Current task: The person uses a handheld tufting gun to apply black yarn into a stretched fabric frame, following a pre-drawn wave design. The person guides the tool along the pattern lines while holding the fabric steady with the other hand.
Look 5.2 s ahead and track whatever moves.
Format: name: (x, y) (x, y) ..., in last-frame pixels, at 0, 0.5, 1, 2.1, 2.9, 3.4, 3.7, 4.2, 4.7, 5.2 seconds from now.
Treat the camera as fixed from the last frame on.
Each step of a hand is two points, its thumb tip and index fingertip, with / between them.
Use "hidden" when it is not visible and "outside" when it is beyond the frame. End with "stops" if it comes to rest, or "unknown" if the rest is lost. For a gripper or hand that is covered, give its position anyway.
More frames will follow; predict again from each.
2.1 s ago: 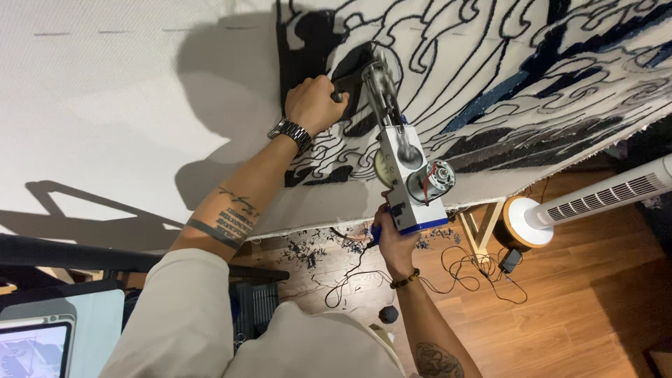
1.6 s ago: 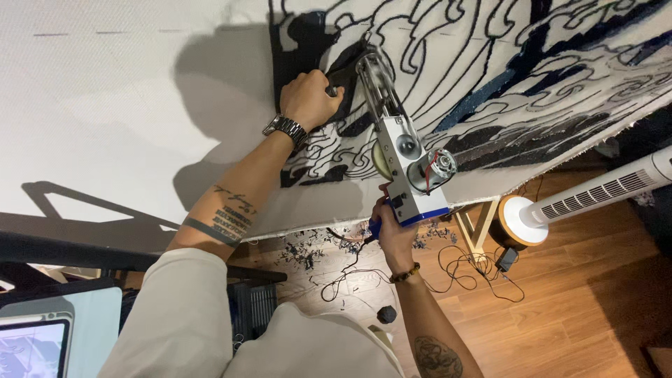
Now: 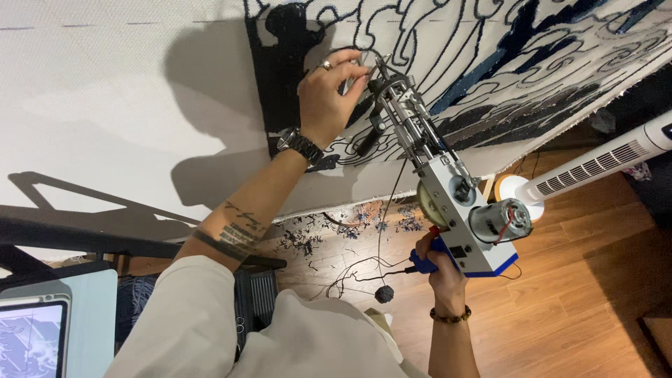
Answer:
tufting gun: (447, 191) (458, 199) (450, 203) (440, 201) (411, 201) (391, 200) (390, 198) (384, 193) (369, 183) (365, 174)
black yarn strand: (395, 187) (404, 190) (396, 192) (381, 189) (340, 196) (340, 196) (340, 196) (340, 196) (340, 196) hidden
left hand: (365, 77)/(365, 75) (360, 71)/(358, 55) (336, 85)/(336, 90) (391, 191)/(391, 204) (360, 177)/(356, 180) (336, 166)/(330, 180) (331, 164)/(323, 181) (329, 159)/(318, 177) (319, 142)/(306, 147) (313, 126)/(298, 125)
right hand: (430, 251)/(432, 233) (441, 259)/(441, 246) (438, 264)/(437, 243) (432, 265)/(431, 241) (399, 260)/(400, 245) (379, 252)/(386, 229) (379, 249)/(384, 233) (374, 244)/(376, 236) (351, 234)/(363, 225) (345, 224)/(360, 211)

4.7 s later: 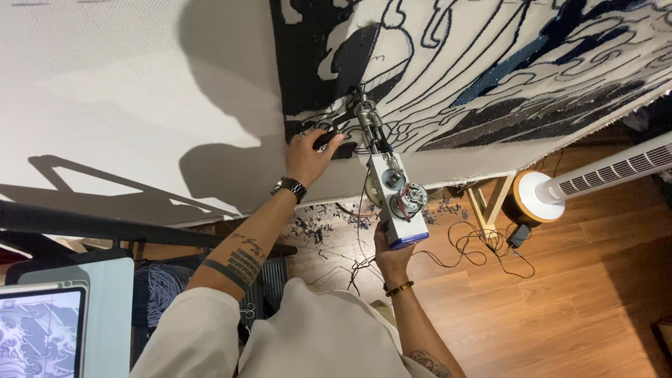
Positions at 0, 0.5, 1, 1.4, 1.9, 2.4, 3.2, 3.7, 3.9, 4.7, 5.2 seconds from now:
tufting gun: (390, 180) (386, 170) (383, 163) (388, 159) (393, 155) (397, 149) (406, 141) (412, 134) (414, 132) (426, 140) (452, 177)
black yarn strand: (362, 194) (362, 194) (362, 194) (362, 194) (362, 194) (362, 194) (362, 194) (362, 194) (362, 194) (362, 194) (390, 178)
left hand: (340, 135)/(326, 139) (335, 118)/(318, 116) (332, 109)/(317, 109) (335, 101)/(320, 100) (339, 98)/(319, 96) (341, 90)/(322, 88) (346, 80)/(326, 79) (350, 69)/(328, 67) (350, 65)/(329, 64) (358, 80)/(338, 78) (398, 141)/(406, 125)
right hand: (368, 231)/(381, 222) (362, 220)/(378, 207) (359, 215)/(374, 202) (365, 210)/(372, 206) (369, 207)/(380, 199) (374, 206)/(378, 211) (382, 198)/(383, 202) (381, 197)/(386, 198) (384, 192)/(389, 195) (396, 201)/(402, 193) (427, 244)/(425, 228)

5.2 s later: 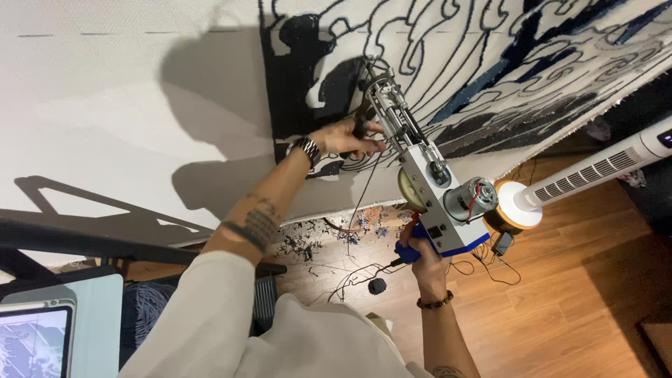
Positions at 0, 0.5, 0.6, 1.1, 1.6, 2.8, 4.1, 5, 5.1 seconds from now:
tufting gun: (427, 176) (447, 192) (455, 196) (463, 206) (474, 216) (444, 205) (396, 198) (374, 179) (374, 179)
black yarn strand: (370, 176) (387, 183) (390, 182) (393, 186) (393, 192) (383, 197) (350, 188) stops
left hand: (377, 146)/(384, 132) (404, 159)/(401, 160) (406, 155)/(407, 157) (416, 174)/(402, 180) (415, 181)/(407, 181) (395, 183)/(388, 171) (340, 161)/(326, 170) (328, 133)/(316, 144) (330, 130)/(316, 141)
right hand: (408, 240)/(405, 225) (434, 258)/(430, 229) (440, 259)/(435, 232) (448, 271)/(445, 252) (458, 277)/(458, 248) (439, 273)/(432, 236) (382, 249)/(385, 234) (359, 228)/(368, 217) (358, 227)/(365, 217)

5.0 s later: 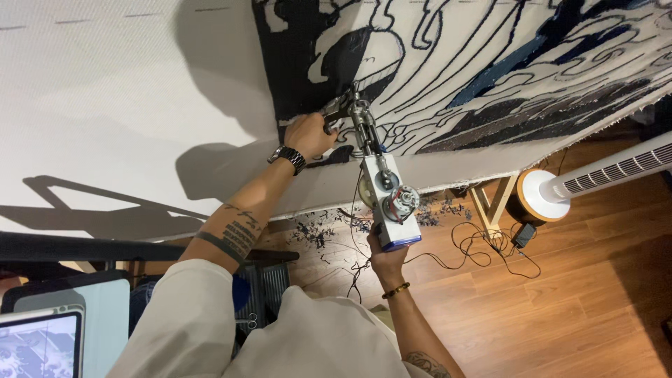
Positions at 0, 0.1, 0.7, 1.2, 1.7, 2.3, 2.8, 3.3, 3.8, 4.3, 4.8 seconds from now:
tufting gun: (383, 182) (383, 181) (379, 171) (383, 166) (387, 160) (392, 152) (399, 146) (404, 141) (408, 133) (433, 156) (470, 192)
black yarn strand: (356, 194) (356, 194) (356, 194) hidden hidden hidden hidden hidden hidden (379, 163) (389, 174)
left hand: (333, 130)/(320, 143) (336, 126)/(320, 140) (329, 116)/(315, 127) (326, 111)/(316, 125) (327, 102)/(317, 117) (330, 92)/(320, 109) (333, 85)/(322, 103) (334, 78)/(325, 95) (334, 67)/(325, 87) (386, 114)/(387, 104) (416, 157)/(417, 157)
right hand: (365, 233)/(375, 221) (365, 232)/(372, 221) (364, 219)/(371, 210) (362, 214)/(372, 207) (365, 210)/(376, 205) (371, 202)/(378, 194) (376, 202)/(376, 202) (382, 199)/(380, 204) (384, 194)/(382, 199) (407, 217)/(409, 229) (453, 259)/(450, 239)

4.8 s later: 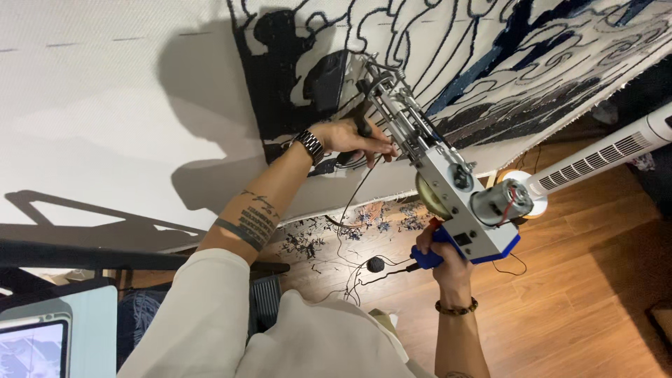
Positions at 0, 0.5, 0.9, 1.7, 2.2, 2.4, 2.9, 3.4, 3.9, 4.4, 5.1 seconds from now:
tufting gun: (443, 181) (453, 200) (453, 204) (391, 206) (386, 202) (384, 200) (376, 187) (370, 173) (366, 165) (370, 156) (378, 151)
black yarn strand: (370, 171) (381, 188) (376, 192) (342, 189) stops
left hand: (392, 150)/(393, 152) (395, 176)/(401, 175) (390, 182)/(396, 180) (336, 166)/(318, 177) (330, 162)/(312, 175) (331, 159)/(311, 171) (327, 144)/(310, 155) (316, 133)/(305, 143) (312, 124)/(299, 133) (313, 116)/(300, 127) (316, 110)/(304, 120)
right hand: (432, 244)/(429, 226) (445, 266)/(442, 239) (445, 268)/(442, 241) (380, 259)/(383, 269) (373, 256)/(374, 263) (374, 253)/(375, 260) (365, 240)/(366, 247) (356, 225)/(354, 233) (353, 214)/(353, 219) (355, 207)/(356, 213) (360, 202)/(361, 206)

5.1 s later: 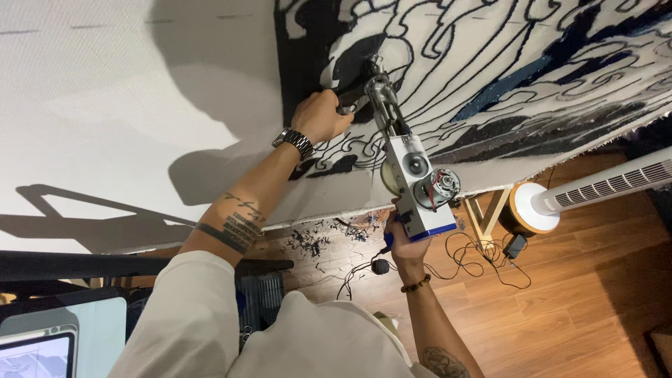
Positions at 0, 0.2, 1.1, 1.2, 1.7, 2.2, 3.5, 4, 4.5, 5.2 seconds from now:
tufting gun: (412, 166) (413, 162) (420, 149) (421, 148) (426, 143) (454, 174) (472, 223) (447, 225) (423, 218) (416, 208)
black yarn strand: (363, 198) (363, 198) (363, 198) (363, 197) (368, 190) (375, 182) (399, 220) (380, 230) stops
left hand: (346, 115)/(332, 124) (346, 108)/(335, 117) (351, 93)/(335, 106) (350, 91)/(337, 104) (355, 85)/(330, 85) (395, 136)/(398, 115) (406, 197)/(412, 195) (400, 184)/(384, 196) (368, 175)/(344, 189) (362, 168)/(342, 181)
right hand: (388, 220)/(390, 225) (391, 218)/(389, 221) (397, 211)/(404, 194) (396, 210)/(405, 191) (405, 206)/(411, 186) (434, 245)/(431, 222) (464, 297)/(460, 262) (436, 294)/(434, 263) (410, 281)/(412, 259) (401, 271)/(405, 259)

